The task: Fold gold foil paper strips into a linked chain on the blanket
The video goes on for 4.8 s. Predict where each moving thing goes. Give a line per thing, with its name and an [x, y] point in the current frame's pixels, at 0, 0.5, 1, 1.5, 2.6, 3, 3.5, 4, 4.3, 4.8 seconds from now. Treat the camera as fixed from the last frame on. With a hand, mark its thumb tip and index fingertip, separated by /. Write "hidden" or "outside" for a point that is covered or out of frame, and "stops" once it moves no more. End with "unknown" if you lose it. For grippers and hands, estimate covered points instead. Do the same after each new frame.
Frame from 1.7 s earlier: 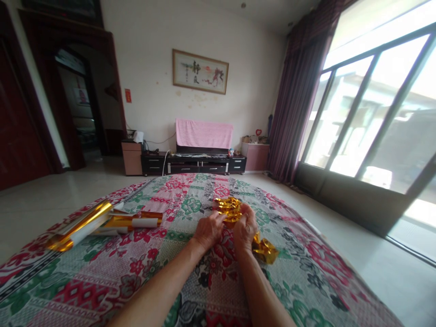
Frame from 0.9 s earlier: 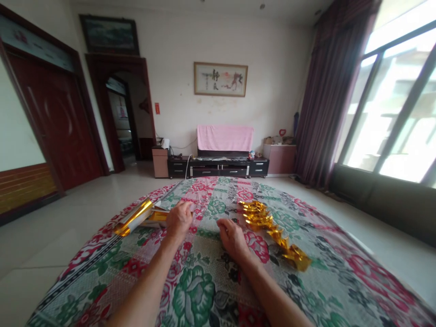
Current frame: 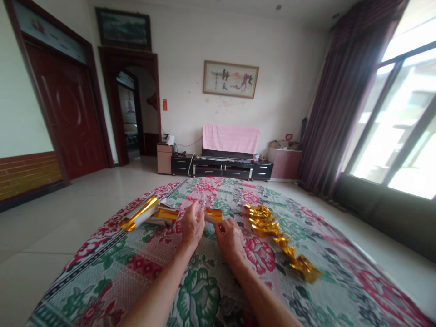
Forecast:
gold foil sheet with white backing: [212, 216] [221, 227] [225, 222] [234, 226] [239, 241] [240, 238] [240, 231] [236, 233] stops
left hand: [200, 209]/[199, 201] [215, 222]/[214, 213] [219, 215]/[222, 211] [225, 221]/[230, 217] [235, 247]/[240, 242] [232, 249]/[239, 245] [233, 230]/[235, 230] [231, 228]/[231, 228] [232, 228]/[228, 217] [231, 226]/[230, 227]
right hand: [217, 225]/[216, 227] [233, 240]/[227, 240] [232, 246]/[221, 235] [241, 235]/[232, 227] [241, 231]/[240, 226] [242, 231]/[241, 225] [243, 228]/[241, 223] [247, 225]/[236, 224] [242, 228]/[237, 229] [242, 228]/[236, 226]

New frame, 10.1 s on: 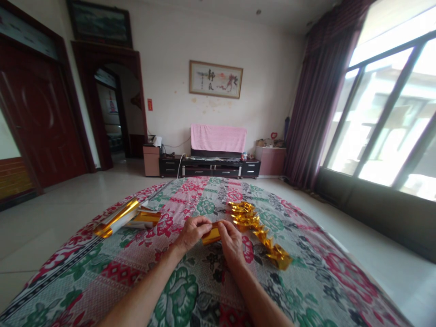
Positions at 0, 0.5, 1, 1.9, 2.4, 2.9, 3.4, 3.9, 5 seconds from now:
gold foil sheet with white backing: [212, 233] [210, 226] [209, 226] [212, 223] [212, 222] [213, 222] [212, 222] [210, 224] [209, 237]
left hand: [211, 225]/[212, 228] [207, 220]/[207, 221] [206, 219]/[206, 221] [208, 216]/[207, 217] [208, 215]/[207, 217] [208, 215]/[208, 216] [208, 216]/[208, 217] [206, 216]/[206, 217] [208, 228]/[211, 224]
right hand: [220, 223]/[217, 223] [216, 224]/[214, 220] [218, 224]/[214, 223] [214, 226]/[210, 226] [210, 228]/[207, 232] [206, 234]/[205, 233] [213, 227]/[208, 235] [219, 224]/[211, 227] [217, 226]/[215, 225]

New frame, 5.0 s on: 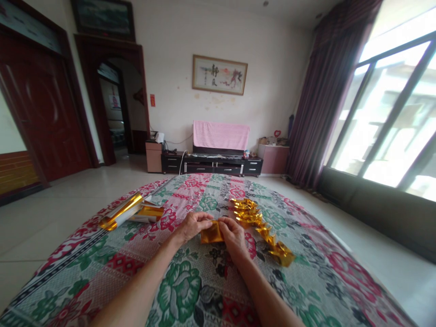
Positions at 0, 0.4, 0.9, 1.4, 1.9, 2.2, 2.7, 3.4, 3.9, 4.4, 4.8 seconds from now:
gold foil sheet with white backing: [212, 233] [223, 222] [222, 222] [220, 222] [220, 219] [221, 220] [218, 220] stops
left hand: [211, 224]/[214, 220] [215, 223]/[219, 213] [208, 228]/[220, 218] [219, 232]/[224, 226] [217, 225]/[222, 224] [215, 220]/[218, 219] [214, 219]/[215, 210] [213, 218]/[214, 208] stops
right hand: [220, 222]/[218, 221] [232, 217]/[229, 215] [233, 217]/[230, 216] [230, 219]/[228, 218] [229, 219]/[227, 217] [226, 219]/[224, 217] stops

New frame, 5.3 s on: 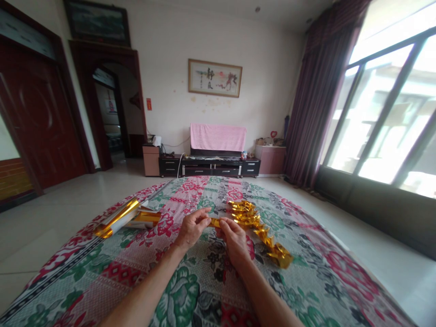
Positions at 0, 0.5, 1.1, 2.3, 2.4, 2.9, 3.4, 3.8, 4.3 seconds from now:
gold foil sheet with white backing: [215, 223] [215, 225] [210, 231] stops
left hand: [210, 219]/[211, 210] [210, 222]/[212, 214] [208, 230]/[213, 231] [210, 223]/[211, 228] [210, 223]/[211, 228] [211, 222]/[212, 226] [211, 220]/[212, 223] [211, 221]/[212, 225] [210, 223]/[211, 228]
right hand: [221, 221]/[220, 220] [221, 222]/[219, 222] [217, 226]/[214, 227] [213, 229]/[213, 224] [213, 229]/[212, 224] [210, 229]/[210, 225] [205, 234]/[207, 226] [208, 231]/[209, 225] [214, 228]/[214, 225]

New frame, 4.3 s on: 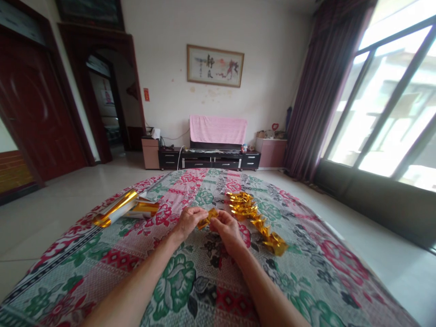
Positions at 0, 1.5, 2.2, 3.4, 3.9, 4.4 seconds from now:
left hand: [208, 214]/[208, 218] [204, 216]/[207, 217] [201, 212]/[203, 211] [203, 220]/[211, 210] [202, 220]/[210, 214] [202, 215]/[206, 207]
right hand: [211, 218]/[212, 215] [218, 217]/[218, 211] [220, 217]/[215, 213] [223, 210]/[217, 214] [221, 211]/[216, 216] [216, 215]/[215, 209]

